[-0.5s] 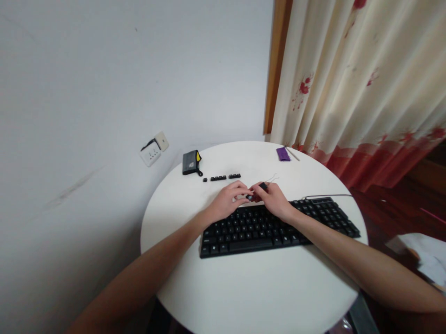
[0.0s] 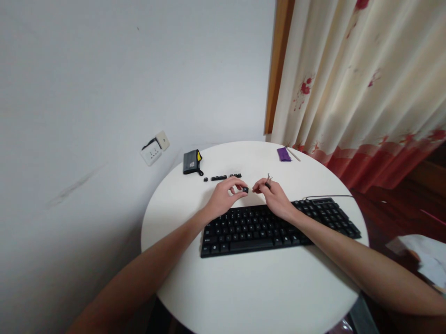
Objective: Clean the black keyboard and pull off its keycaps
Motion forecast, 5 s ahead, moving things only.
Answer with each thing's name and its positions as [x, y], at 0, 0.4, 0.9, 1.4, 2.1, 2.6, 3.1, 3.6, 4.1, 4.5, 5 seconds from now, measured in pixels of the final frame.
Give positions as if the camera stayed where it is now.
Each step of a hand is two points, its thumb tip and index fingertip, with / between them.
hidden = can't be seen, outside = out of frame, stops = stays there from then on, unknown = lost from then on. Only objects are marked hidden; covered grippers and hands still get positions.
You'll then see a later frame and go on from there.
wire keycap puller with black handle: [268, 185] [264, 191] [268, 187] [257, 167] [250, 170] [250, 170] [250, 170] [256, 162] [254, 168] [251, 170] [263, 158]
black keycap: [245, 189] [246, 191] [250, 188] [248, 172] [243, 176] stops
left hand: [247, 193]/[247, 188] [250, 196]/[247, 190] [241, 185]/[244, 179] [205, 167]/[219, 166] [201, 166]/[212, 163] [205, 166]/[216, 165] [208, 167]/[222, 170] [201, 164]/[214, 167] stops
right hand: [260, 185]/[254, 190] [250, 194]/[248, 191] [252, 191]/[251, 187] [251, 174]/[250, 173] [247, 178]/[245, 176] [246, 178]/[245, 176] [246, 178]/[245, 176] [248, 169]/[248, 164] [250, 177]/[252, 174] [247, 178]/[250, 176] [257, 161]/[255, 166]

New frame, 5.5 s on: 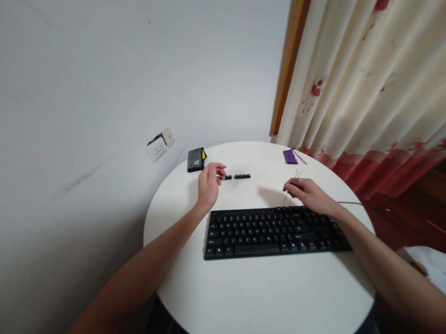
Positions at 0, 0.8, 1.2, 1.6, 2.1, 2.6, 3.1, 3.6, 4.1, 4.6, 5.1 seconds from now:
wire keycap puller with black handle: [292, 187] [286, 193] [282, 195] [280, 195] [283, 190] [287, 188] [281, 194] [279, 194] [279, 195] [285, 196] [280, 202]
black keycap: hidden hidden hidden hidden [280, 208] [270, 201] [264, 204] [263, 203] [265, 208] [261, 199] [261, 201]
left hand: [215, 164]/[225, 169] [221, 166]/[230, 172] [221, 166]/[231, 172] [222, 166]/[231, 173] [224, 167]/[233, 174] [256, 195]/[256, 188] [263, 208]/[264, 202] [264, 209]/[268, 202] [265, 211]/[270, 208] [263, 204]/[264, 199] [265, 207]/[261, 200]
right hand: [285, 185]/[284, 193] [278, 197]/[281, 203] [276, 199]/[278, 204] [275, 198]/[278, 206] [277, 190]/[278, 204] [278, 187]/[272, 197] [271, 196]/[265, 203] [270, 194]/[267, 204] [269, 196]/[268, 207] [277, 193]/[273, 200] [266, 206]/[262, 203]

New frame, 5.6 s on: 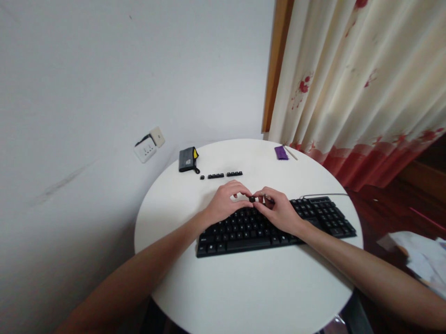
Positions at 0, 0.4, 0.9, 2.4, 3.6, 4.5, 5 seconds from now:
wire keycap puller with black handle: [270, 198] [271, 198] [271, 197] [254, 167] [271, 148] [285, 181] [285, 185]
black keycap: [252, 199] [253, 197] [253, 197] [248, 173] stops
left hand: [254, 204]/[252, 198] [252, 199]/[252, 197] [251, 200]/[252, 197] [220, 169]/[225, 173] [221, 170]/[226, 172] [227, 173]/[232, 176] [228, 173]/[232, 176]
right hand: [256, 203]/[253, 201] [257, 202]/[253, 199] [257, 202]/[253, 199] [249, 174]/[248, 174] [264, 147]/[260, 153] [279, 177]/[275, 182] [279, 188]/[277, 193]

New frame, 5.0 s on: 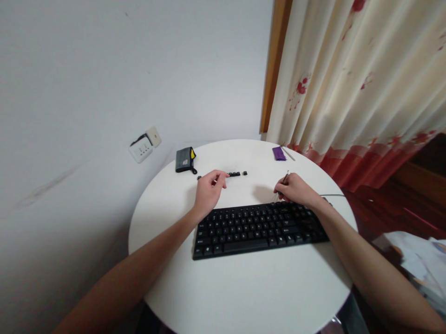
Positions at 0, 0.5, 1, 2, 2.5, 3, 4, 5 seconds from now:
wire keycap puller with black handle: [283, 186] [276, 190] [276, 189] [280, 182] [267, 195] [264, 196] [266, 194] [265, 199]
black keycap: hidden hidden hidden [264, 193] [248, 196] stops
left hand: [225, 174]/[230, 177] [226, 174]/[231, 178] [227, 175]/[231, 178] [232, 179]/[235, 180] [247, 201]/[252, 191] [247, 200]/[251, 191] [247, 198]/[249, 195] [247, 198]/[246, 193]
right hand: [277, 189]/[275, 194] [272, 196]/[273, 203] [270, 191]/[272, 199] [267, 178]/[267, 189] [254, 193]/[249, 196] [252, 194]/[247, 195] [253, 192]/[249, 193] [250, 198]/[246, 192]

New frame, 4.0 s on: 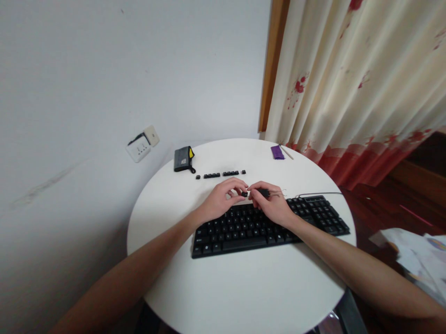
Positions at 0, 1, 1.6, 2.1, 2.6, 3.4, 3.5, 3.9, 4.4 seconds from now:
wire keycap puller with black handle: [264, 193] [263, 197] [263, 198] [263, 198] [270, 172] [254, 168] stops
black keycap: [245, 194] [243, 193] [247, 194] [248, 195] [256, 170] [248, 172] stops
left hand: [245, 197]/[248, 193] [245, 197]/[244, 192] [246, 197]/[245, 193] [246, 197]/[245, 194] [224, 173]/[228, 172] [214, 169]/[219, 169] stops
right hand: [252, 191]/[247, 192] [249, 197]/[244, 191] [249, 199]/[245, 194] [248, 199]/[245, 195] [256, 174]/[256, 171] [250, 174]/[249, 173] stops

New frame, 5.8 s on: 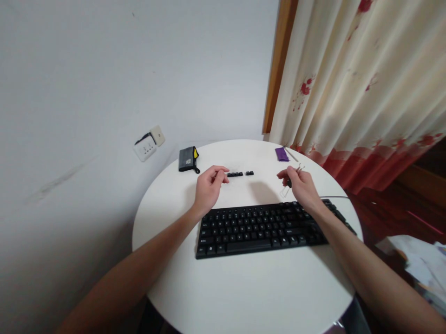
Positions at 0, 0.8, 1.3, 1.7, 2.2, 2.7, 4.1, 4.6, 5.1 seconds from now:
wire keycap puller with black handle: [291, 181] [284, 187] [289, 188] [288, 189] [286, 189] [288, 187] [266, 196] [272, 191] [271, 196]
left hand: [224, 171]/[229, 172] [226, 172]/[231, 173] [227, 173]/[231, 174] [227, 172]/[231, 173] [227, 173]/[231, 174] [228, 173]/[232, 174] [253, 206]/[254, 201] [249, 199]/[252, 197] [250, 197]/[252, 194]
right hand: [287, 165]/[278, 177] [280, 176]/[281, 189] [285, 176]/[287, 189] [284, 179]/[285, 191] [277, 187]/[283, 197] [282, 182]/[284, 193] [264, 184]/[263, 195] [272, 177]/[267, 191] [259, 194]/[253, 191]

